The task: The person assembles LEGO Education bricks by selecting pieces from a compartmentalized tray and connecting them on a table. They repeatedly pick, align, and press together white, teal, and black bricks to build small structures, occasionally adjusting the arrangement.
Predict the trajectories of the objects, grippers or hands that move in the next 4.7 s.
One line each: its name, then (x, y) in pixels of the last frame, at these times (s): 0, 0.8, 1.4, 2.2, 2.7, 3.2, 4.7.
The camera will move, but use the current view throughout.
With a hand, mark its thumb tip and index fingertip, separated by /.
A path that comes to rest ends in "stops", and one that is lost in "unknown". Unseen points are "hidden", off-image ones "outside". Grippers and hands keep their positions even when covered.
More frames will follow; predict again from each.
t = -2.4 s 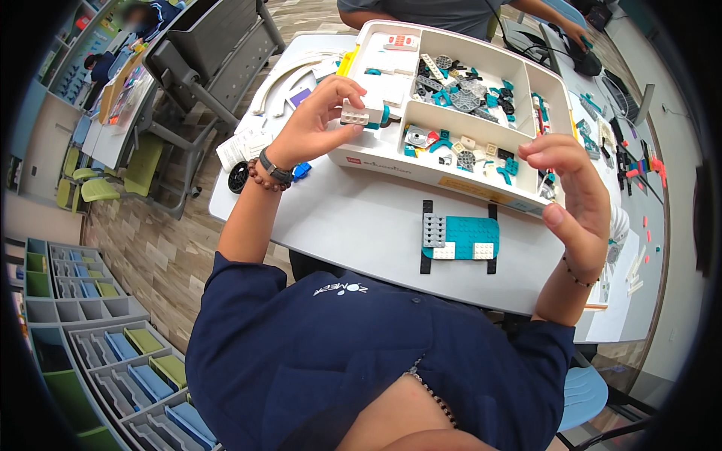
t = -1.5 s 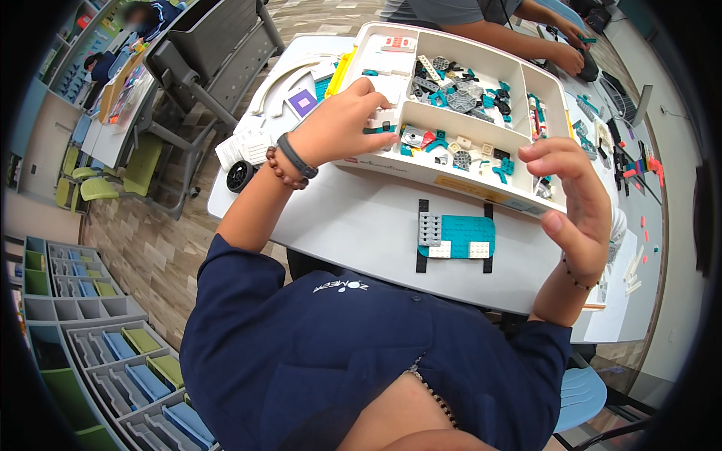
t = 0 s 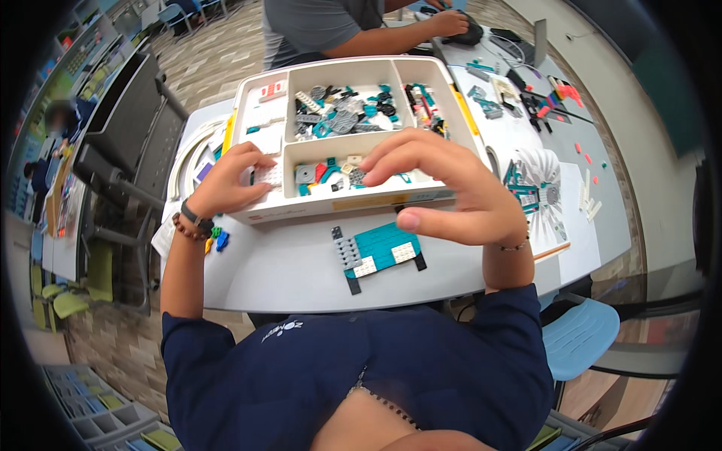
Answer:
white and teal LEGO hub block: (266, 176) (272, 176) (282, 173) stops
left hand: (266, 186)/(271, 165) (270, 192)/(272, 164) (348, 266)/(359, 246) (373, 274)/(387, 245) (369, 274)/(381, 250) (370, 275)/(381, 250) (356, 249)/(363, 233)
right hand: (401, 224)/(378, 186) (405, 286)/(386, 249) (524, 385)/(520, 393) (563, 395)/(547, 398) (546, 419)/(536, 379) (536, 415)/(517, 407) (503, 336)/(480, 376)

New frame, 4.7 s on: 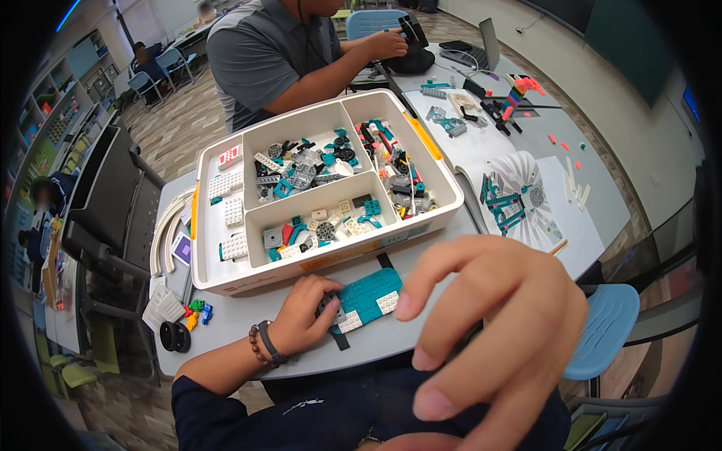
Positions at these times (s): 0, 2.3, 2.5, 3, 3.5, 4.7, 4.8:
left hand: (336, 305)/(339, 288) (353, 326)/(352, 308) stops
right hand: (466, 407)/(443, 450) (362, 360)/(309, 360) (359, 358)/(307, 356) (359, 358)/(304, 353) stops

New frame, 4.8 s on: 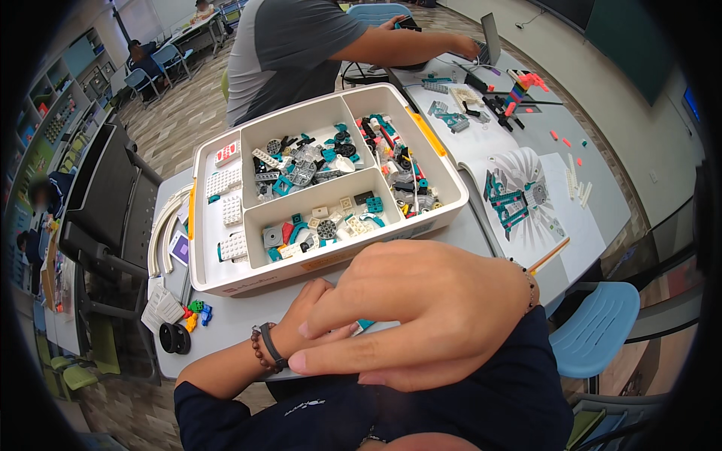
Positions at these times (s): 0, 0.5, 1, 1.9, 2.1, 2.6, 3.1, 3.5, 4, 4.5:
white and teal LEGO hub block: (232, 247) (232, 247) (232, 247) (232, 247) (232, 247) (232, 247) (206, 268) (177, 246) (272, 220) (394, 214)
white USB cable: hidden hidden hidden hidden hidden hidden hidden hidden (481, 118) (487, 103)
left hand: (355, 329)/(351, 304) (355, 329)/(351, 304) (355, 329)/(353, 302) (357, 328)/(357, 301) (356, 329)/(355, 300) (224, 228)/(218, 212) (242, 251)/(236, 233) (200, 216)/(198, 197) (208, 182)/(249, 158) (332, 175)/(374, 152)
right hand: (365, 366)/(311, 363) (367, 366)/(310, 361) (368, 366)/(310, 357) (365, 366)/(313, 356) (362, 369)/(320, 353) (483, 257)/(433, 173) (515, 257)/(468, 173) (555, 222)/(515, 134) (505, 109)/(505, 109) (485, 110)/(481, 119)

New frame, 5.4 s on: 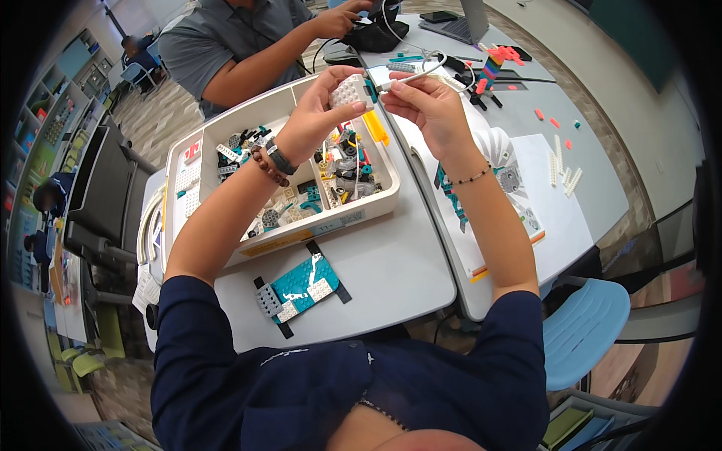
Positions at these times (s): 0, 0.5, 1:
left hand: (364, 105)/(363, 74) (370, 112)/(365, 75) (372, 118)/(364, 82)
right hand: (398, 84)/(389, 77) (393, 88)/(387, 81) (384, 97)/(380, 94)

